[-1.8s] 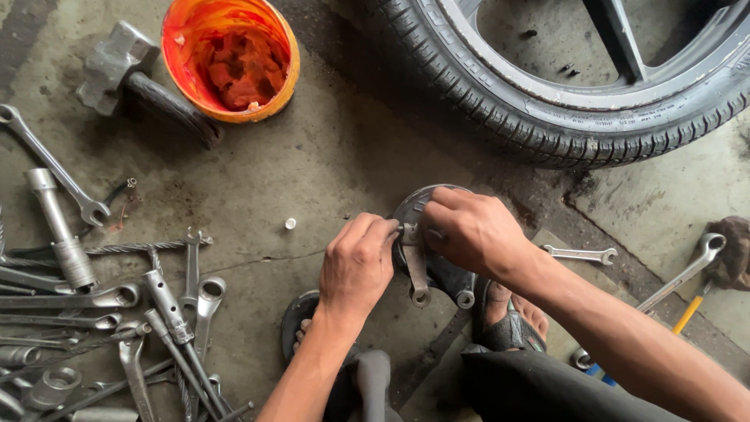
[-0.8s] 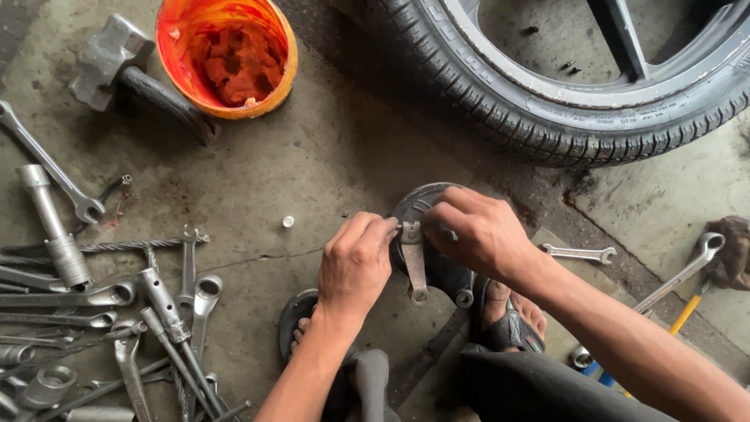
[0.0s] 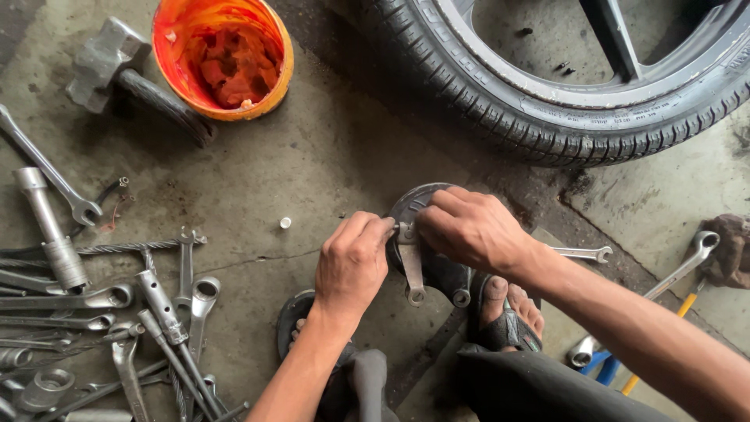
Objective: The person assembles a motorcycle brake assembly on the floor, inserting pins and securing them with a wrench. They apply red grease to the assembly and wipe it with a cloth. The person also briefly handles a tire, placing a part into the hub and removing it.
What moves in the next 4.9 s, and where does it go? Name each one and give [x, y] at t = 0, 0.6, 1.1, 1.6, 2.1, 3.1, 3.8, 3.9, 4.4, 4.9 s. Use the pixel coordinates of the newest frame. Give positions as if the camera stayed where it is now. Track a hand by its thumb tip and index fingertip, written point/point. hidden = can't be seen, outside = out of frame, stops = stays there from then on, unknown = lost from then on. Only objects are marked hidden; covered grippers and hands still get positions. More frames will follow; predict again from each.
black drum brake plate with metal lever: [431, 241] [430, 241] [430, 241] [431, 241] [430, 243] [431, 244] [429, 240] [430, 240] [430, 240] [410, 244]
left hand: [390, 233]/[391, 222] [389, 232]/[390, 221] [389, 232]/[390, 222] [388, 233]/[390, 223] [389, 233]/[386, 218] [392, 233]/[389, 226] [391, 232]/[387, 225] [391, 232]/[389, 225] [390, 231]/[386, 225] [374, 235]/[368, 218]
right hand: [425, 232]/[430, 224] [424, 229]/[425, 219] [426, 229]/[425, 213] [424, 229]/[429, 219] [425, 229]/[431, 218] [427, 233]/[429, 221] [424, 232]/[431, 220] [424, 232]/[426, 220] [445, 240]/[438, 214] [588, 342]/[617, 318]

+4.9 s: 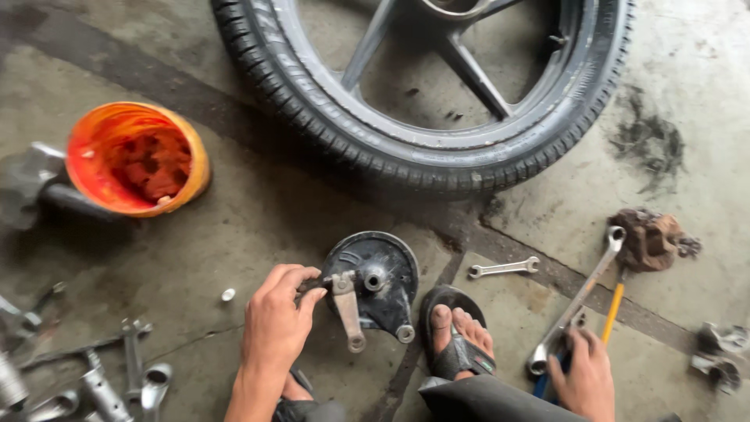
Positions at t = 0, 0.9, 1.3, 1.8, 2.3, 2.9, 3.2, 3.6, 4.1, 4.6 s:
black drum brake plate with metal lever: [371, 285] [396, 261] [399, 260] [408, 268] [417, 266] [418, 267] [418, 270] [417, 269] [416, 271] [411, 275]
small silver open-ended wrench: [504, 268] [504, 268] [499, 261] [413, 304] [373, 313] [338, 270] [360, 312] [364, 315] [335, 257] [330, 284]
left hand: [321, 289]/[314, 273] [183, 359]/[130, 351] [334, 278]/[330, 257] [352, 280]/[351, 270] [357, 283]/[354, 277] [360, 284]/[356, 279] [359, 286]/[355, 282] stops
right hand: [549, 347]/[568, 319] [523, 283]/[527, 254] [519, 267]/[520, 241] [461, 316]/[452, 284] [432, 322]/[418, 299] [384, 217]/[381, 220] [445, 305]/[432, 297] [432, 324]/[420, 318] [342, 198]/[344, 188] [384, 228]/[376, 199]

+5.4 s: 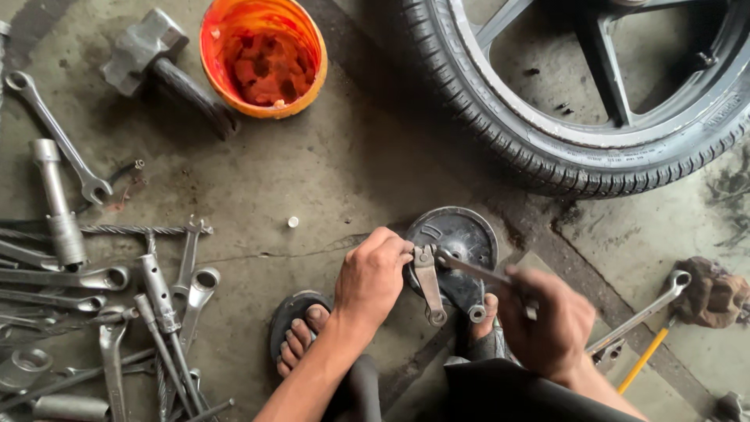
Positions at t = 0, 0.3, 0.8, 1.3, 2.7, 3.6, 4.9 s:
black drum brake plate with metal lever: [451, 259] [451, 258] [452, 259] [454, 260] [460, 262] [423, 222] [396, 218]
small silver open-ended wrench: [480, 273] [466, 282] [465, 278] [463, 282] [543, 295] [499, 273] [413, 252]
left hand: [409, 253]/[408, 247] [408, 254]/[406, 249] [410, 256]/[407, 250] [412, 258]/[409, 251] [450, 252]/[447, 216] [427, 269]/[422, 276] [425, 293]/[410, 245]
right hand: [497, 281]/[518, 268] [487, 298]/[499, 298] [484, 292]/[491, 292] [485, 301]/[495, 302] [574, 274]/[572, 262] [522, 310]/[535, 302] [415, 282]/[410, 274]

